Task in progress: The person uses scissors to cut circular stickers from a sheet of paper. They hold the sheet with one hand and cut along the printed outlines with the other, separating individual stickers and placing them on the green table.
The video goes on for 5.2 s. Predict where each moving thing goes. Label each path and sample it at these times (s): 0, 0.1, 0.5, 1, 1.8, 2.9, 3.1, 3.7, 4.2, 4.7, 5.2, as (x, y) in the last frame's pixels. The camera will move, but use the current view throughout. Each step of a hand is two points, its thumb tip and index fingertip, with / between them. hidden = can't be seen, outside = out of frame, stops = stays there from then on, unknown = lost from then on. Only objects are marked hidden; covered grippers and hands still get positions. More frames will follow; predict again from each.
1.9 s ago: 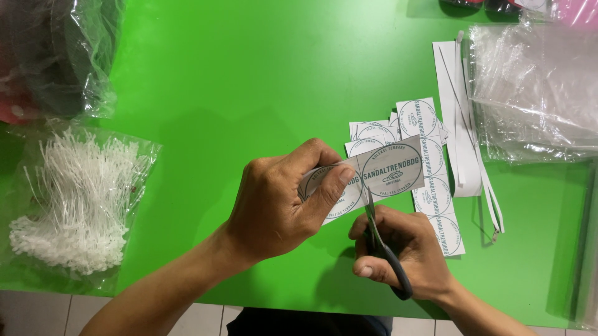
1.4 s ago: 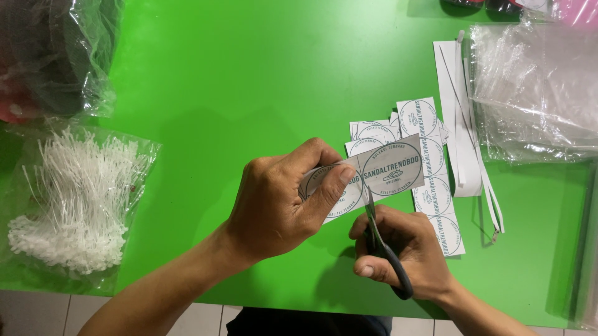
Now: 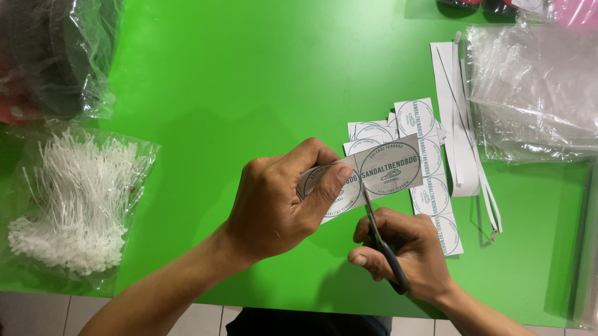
short strip of round stickers: (358, 178) (358, 178) (359, 178) (360, 181) (363, 183) (365, 188) (364, 188) (367, 192) stops
left hand: (344, 169)/(332, 178) (344, 169)/(332, 178) (346, 170)/(334, 177) (348, 173)/(336, 179) (351, 176)/(337, 182) (355, 183)/(343, 188) (355, 183)/(343, 188) (359, 188)/(347, 190) (359, 188)/(347, 192) (359, 183)/(349, 188) (360, 183)/(351, 188)

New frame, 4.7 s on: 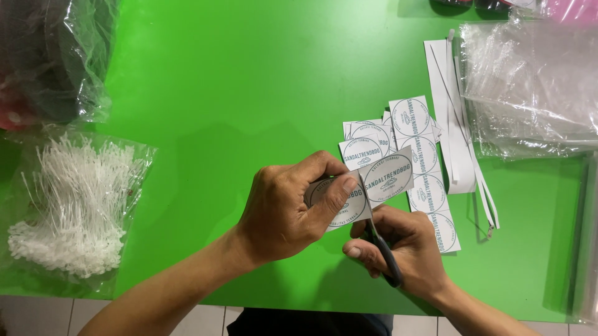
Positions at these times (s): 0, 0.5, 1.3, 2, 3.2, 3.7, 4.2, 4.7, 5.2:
black-handled scissors: (375, 233) (374, 231) (372, 220) (391, 200) (371, 240) (380, 240) stops
short strip of round stickers: (358, 189) (359, 190) (355, 183) (341, 191) (342, 146) (366, 174) stops
left hand: (351, 181)/(343, 187) (353, 182)/(345, 187) (353, 171)/(344, 178) (350, 168)/(345, 176) (340, 166)/(343, 167) (357, 190)/(343, 205) (355, 190)/(344, 200) (355, 191)/(348, 200) (356, 191)/(347, 196)
right hand: (347, 247)/(362, 248) (348, 244)/(364, 247) (345, 229)/(362, 237) (353, 210)/(361, 197) (348, 270)/(349, 244) (355, 266)/(358, 245) (352, 263)/(353, 243) (353, 264)/(354, 246) (354, 261)/(357, 240)

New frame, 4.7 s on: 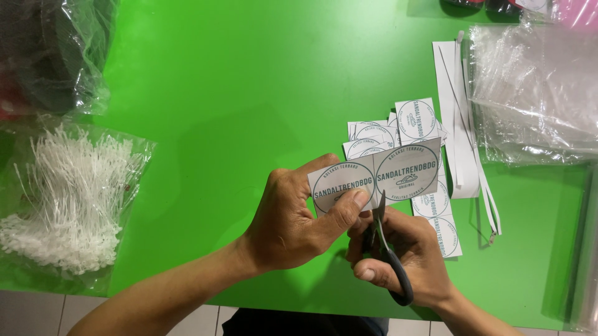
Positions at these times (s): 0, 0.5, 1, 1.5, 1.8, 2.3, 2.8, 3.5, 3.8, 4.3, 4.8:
left hand: (362, 195)/(353, 204) (363, 195)/(353, 200) (364, 194)/(354, 201) (364, 193)/(355, 204) (364, 193)/(358, 199) (365, 193)/(363, 197) (366, 194)/(366, 196) (363, 187)/(341, 203) (362, 188)/(340, 204) (363, 187)/(343, 203) (360, 185)/(344, 201)
right hand: (358, 270)/(358, 250) (358, 266)/(361, 244) (359, 262)/(362, 244) (358, 259)/(367, 247) (358, 255)/(368, 249) (356, 251)/(371, 256) (356, 251)/(371, 253) (355, 254)/(366, 252) (356, 253)/(372, 260) (355, 250)/(369, 254) (353, 252)/(364, 250)

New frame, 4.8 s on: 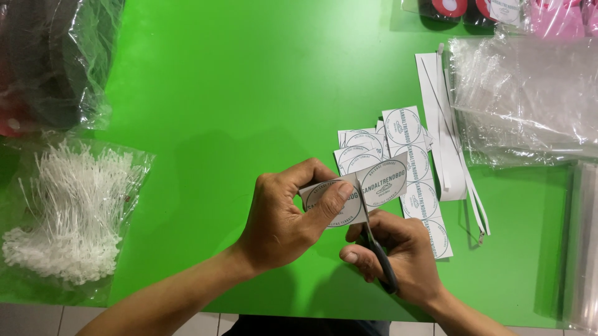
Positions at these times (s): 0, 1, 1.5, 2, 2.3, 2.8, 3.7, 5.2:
black-handled scissors: (371, 237) (372, 236) (373, 235) (373, 234) (375, 233) (374, 230) (369, 217) (432, 187)
short strip of round stickers: (355, 191) (354, 189) (354, 193) (340, 199) (341, 200) (341, 199) (334, 186) (369, 159)
long strip of four round stickers: (416, 181) (416, 181) (416, 181) (416, 181) (416, 181) (416, 181) (416, 181) (427, 189)
left hand: (346, 188)/(333, 203) (346, 185)/(336, 198) (349, 188)/(340, 201) (350, 187)/(339, 200) (353, 188)/(341, 202) (353, 186)/(341, 200) (345, 169)/(332, 184) (367, 184)/(355, 133)
right hand: (343, 252)/(355, 251) (341, 247)/(356, 252) (343, 246)/(356, 250) (344, 244)/(359, 252) (345, 244)/(368, 252) (345, 241)/(372, 251) (340, 219)/(362, 235) (413, 195)/(442, 166)

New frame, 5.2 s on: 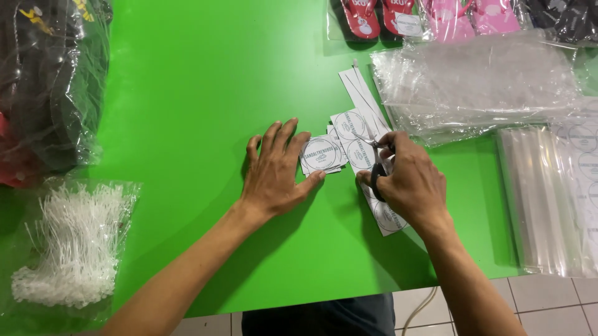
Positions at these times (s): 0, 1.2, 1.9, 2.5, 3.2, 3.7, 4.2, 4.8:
black-handled scissors: (377, 168) (373, 135) (367, 142) (312, 202) (316, 199) stops
long strip of four round stickers: (366, 166) (263, 147) (263, 171) (236, 167) (255, 171) stops
left hand: (323, 175)/(306, 136) (281, 137)/(292, 178) (300, 161)/(297, 190) (277, 151)/(292, 162) (293, 161)/(299, 182) stops
right hand: (363, 178)/(381, 149) (334, 152)/(347, 125) (334, 156)/(345, 139) (293, 220)/(299, 209) (296, 216)/(305, 212) (297, 216)/(307, 213) stops

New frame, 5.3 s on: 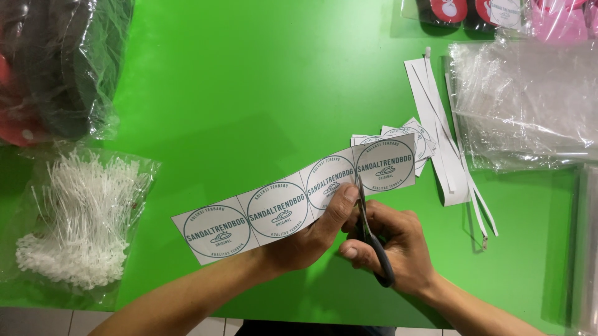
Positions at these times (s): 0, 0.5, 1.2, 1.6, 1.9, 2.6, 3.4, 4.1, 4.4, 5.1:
black-handled scissors: (367, 230) (367, 227) (367, 227) (368, 227) (370, 227) (373, 228) (375, 223) (375, 222) (381, 219) (385, 220)
long strip of four round stickers: (302, 195) (301, 197) (300, 199) (303, 193) (305, 203) (309, 206) (314, 204) (315, 203) (322, 194) (318, 208)
left hand: (352, 189)/(365, 193) (354, 190)/(372, 180) (353, 190)/(367, 194) (355, 199)/(347, 221) (350, 193)/(368, 181) (354, 194)/(353, 207) (360, 194)/(378, 190) (364, 194)/(386, 183) (352, 192)/(356, 213) (354, 198)/(339, 223)
right hand: (346, 249)/(354, 240) (343, 246)/(351, 238) (342, 245)/(348, 237) (342, 245)/(355, 243) (343, 244)/(357, 242) (348, 245)/(349, 236) (350, 239)/(352, 234) (349, 235)/(361, 236) (353, 228)/(357, 229) (357, 228)/(356, 223)

